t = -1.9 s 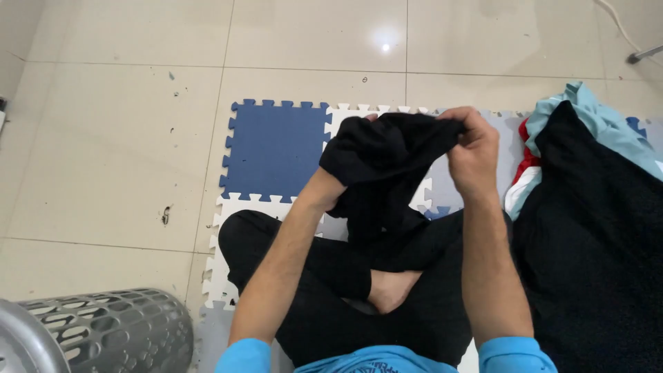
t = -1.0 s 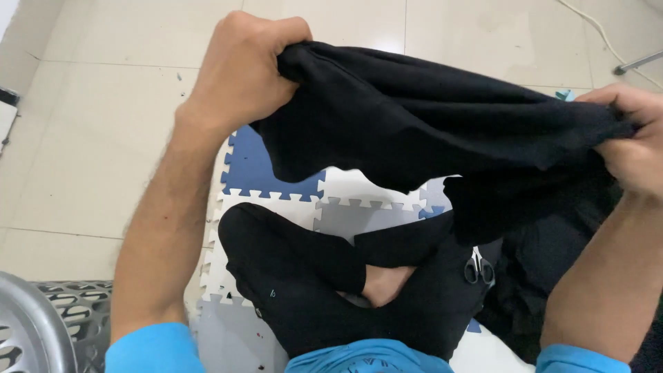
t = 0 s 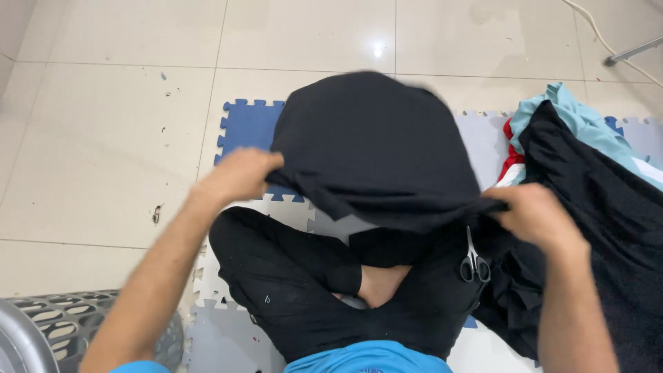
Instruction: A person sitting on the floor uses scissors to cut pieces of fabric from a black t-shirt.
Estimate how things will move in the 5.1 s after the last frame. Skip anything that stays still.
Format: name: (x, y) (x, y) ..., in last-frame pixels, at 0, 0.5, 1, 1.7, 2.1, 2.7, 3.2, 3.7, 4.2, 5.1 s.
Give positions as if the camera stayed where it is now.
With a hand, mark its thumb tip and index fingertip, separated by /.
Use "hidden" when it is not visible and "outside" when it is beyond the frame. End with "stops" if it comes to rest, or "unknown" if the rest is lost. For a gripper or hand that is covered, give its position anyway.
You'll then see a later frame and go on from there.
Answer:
black t-shirt: (375, 157) (367, 150) (363, 118) (360, 114) (359, 113) (362, 109) (347, 125) (360, 133) (375, 101) (389, 69)
left hand: (255, 179)/(270, 172) (265, 188)/(271, 186) (295, 141)/(304, 136) (318, 156)/(309, 145) (320, 159)/(311, 148) (319, 156)/(311, 146) (267, 147)/(255, 147) (279, 165)/(274, 166) (239, 64)/(242, 78) (230, 1)/(236, 8)
right hand: (507, 220)/(485, 201) (490, 212)/(477, 199) (409, 120)/(406, 111) (392, 116)/(392, 111) (389, 103)/(390, 104) (420, 91)/(419, 93) (425, 163)/(440, 158) (453, 154)/(462, 152) (543, 81)/(548, 73) (596, 48)/(605, 41)

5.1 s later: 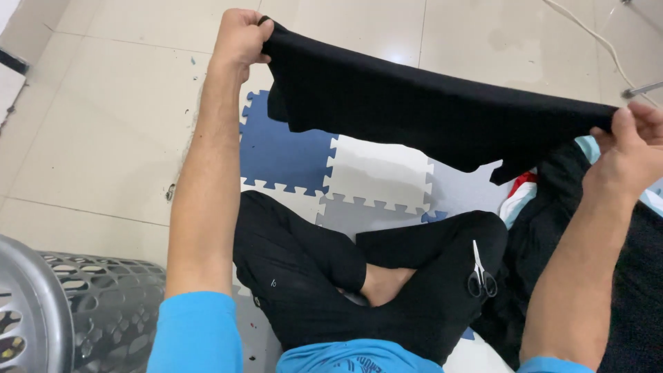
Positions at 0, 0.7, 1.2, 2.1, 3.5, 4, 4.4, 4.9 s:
black t-shirt: (420, 109) (426, 77) (393, 147) (382, 162) stops
black t-shirt: (554, 249) (554, 249) (554, 249) (554, 249) outside outside outside (352, 284)
left hand: (270, 23)/(274, 30) (283, 63)/(285, 66) (288, 178)/(285, 176) (403, 191)/(402, 189) (544, 293)/(553, 269) (579, 271)/(601, 276) (505, 175)/(513, 182) (232, 203)/(239, 206)
right hand: (621, 109)/(630, 104) (573, 133)/(583, 125) (471, 206)/(466, 206) (528, 279)/(541, 270) (613, 321)/(614, 304) (546, 299)/(592, 294) outside (521, 326)/(519, 291)

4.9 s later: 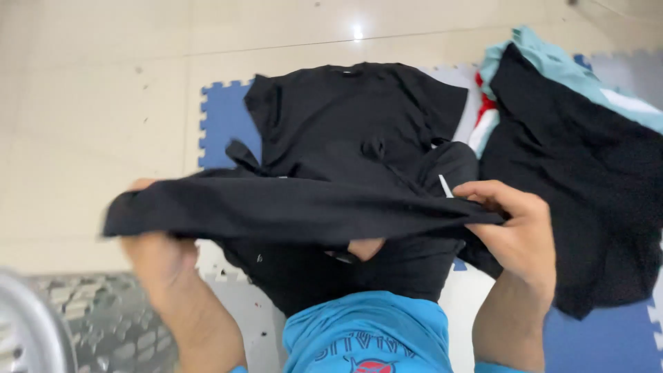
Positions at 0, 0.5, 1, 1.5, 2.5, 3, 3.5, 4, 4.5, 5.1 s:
black t-shirt: (306, 210) (293, 245) (236, 252) (221, 243) (259, 237) (288, 244) (297, 250) (303, 250) (322, 266) (327, 263)
black-handled scissors: (449, 191) (407, 223) (371, 252) (385, 251) (429, 247) (384, 206) (413, 207) (419, 212) (419, 226) (436, 230)
left hand: (195, 178)/(202, 181) (100, 255)/(124, 248) (79, 285)/(89, 249) (86, 256)/(101, 230) (187, 267)/(206, 244) (185, 306)/(222, 304) (142, 330)/(172, 344) (189, 289)/(204, 297) (259, 301)/(262, 303) (261, 273)/(248, 295)
right hand: (472, 228)/(463, 197) (443, 267)/(431, 258) (367, 269)/(364, 263) (336, 272)/(338, 249) (364, 310)/(361, 283) (296, 265)/(340, 257) (334, 263)/(343, 225) (338, 264)/(345, 223) (338, 259)/(358, 230) (390, 263)/(408, 238)

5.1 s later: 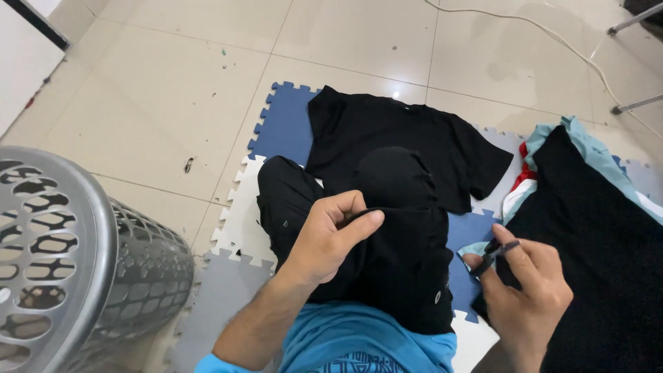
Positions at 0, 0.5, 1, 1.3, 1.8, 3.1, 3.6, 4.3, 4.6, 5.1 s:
black t-shirt: (388, 254) (371, 247) (365, 256) (366, 257) (369, 260) (371, 260) stops
black-handled scissors: (495, 252) (460, 247) (447, 243) (449, 242) (447, 244) (448, 247) stops
left hand: (377, 219)/(359, 235) (354, 218)/(355, 233) (343, 219)/(350, 235) (343, 220)/(349, 238) (347, 222)/(353, 239) (350, 223)/(357, 238) (353, 225)/(358, 240) stops
right hand: (469, 255)/(495, 233) (468, 263)/(479, 236) (455, 257)/(457, 231) (459, 251)/(458, 230) (460, 242)/(456, 232) (464, 241)/(457, 235) (466, 242)/(461, 234) stops

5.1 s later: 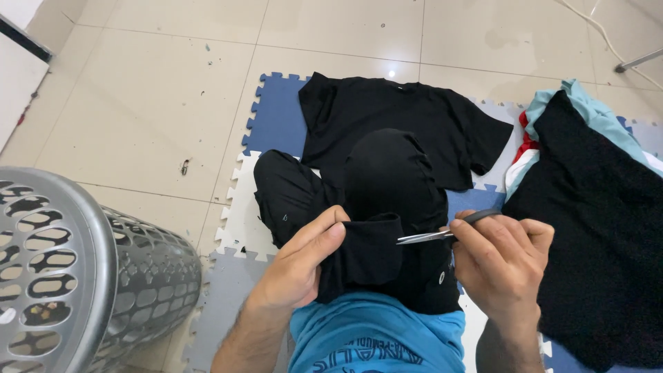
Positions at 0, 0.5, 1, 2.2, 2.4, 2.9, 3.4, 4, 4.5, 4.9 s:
black-handled scissors: (442, 235) (443, 234) (443, 235) (439, 232) (437, 233) (449, 234) (420, 238) (409, 242) (425, 245) (424, 242)
left hand: (340, 226)/(348, 236) (342, 226)/(351, 234) (343, 227)/(351, 236) (347, 233)/(356, 242) (349, 235)/(358, 243) (341, 224)/(351, 235) (334, 210)/(344, 219) (355, 241)/(355, 239) (348, 245)/(342, 247) (343, 231)/(350, 239)
right hand: (458, 228)/(451, 222) (460, 223)/(453, 219) (461, 226)/(450, 221) (457, 228)/(447, 219) (457, 225)/(444, 221) (443, 232)/(444, 221) (400, 252)/(416, 223) (386, 255)/(407, 223) (427, 260)/(429, 229) (438, 247)/(429, 228)

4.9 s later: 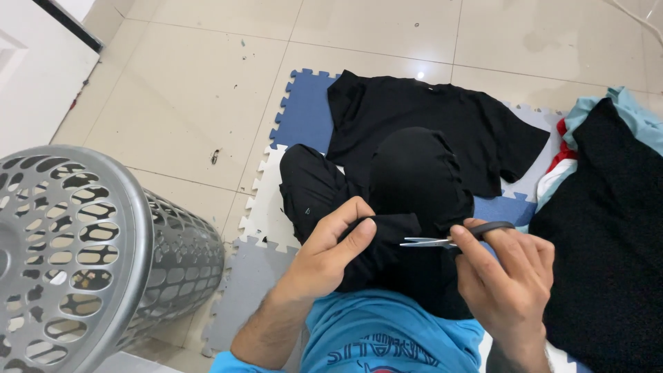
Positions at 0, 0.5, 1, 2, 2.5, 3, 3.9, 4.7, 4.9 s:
left hand: (371, 225)/(377, 234) (373, 227)/(377, 232) (372, 226)/(377, 233) (370, 223)/(377, 229) (372, 223)/(380, 229) (376, 223)/(383, 229) (382, 227)/(386, 229) (386, 230)/(386, 231) (387, 230)/(388, 231)
right hand: (464, 248)/(456, 229) (469, 239)/(460, 227) (470, 231)/(460, 223) (470, 219)/(459, 220) stops

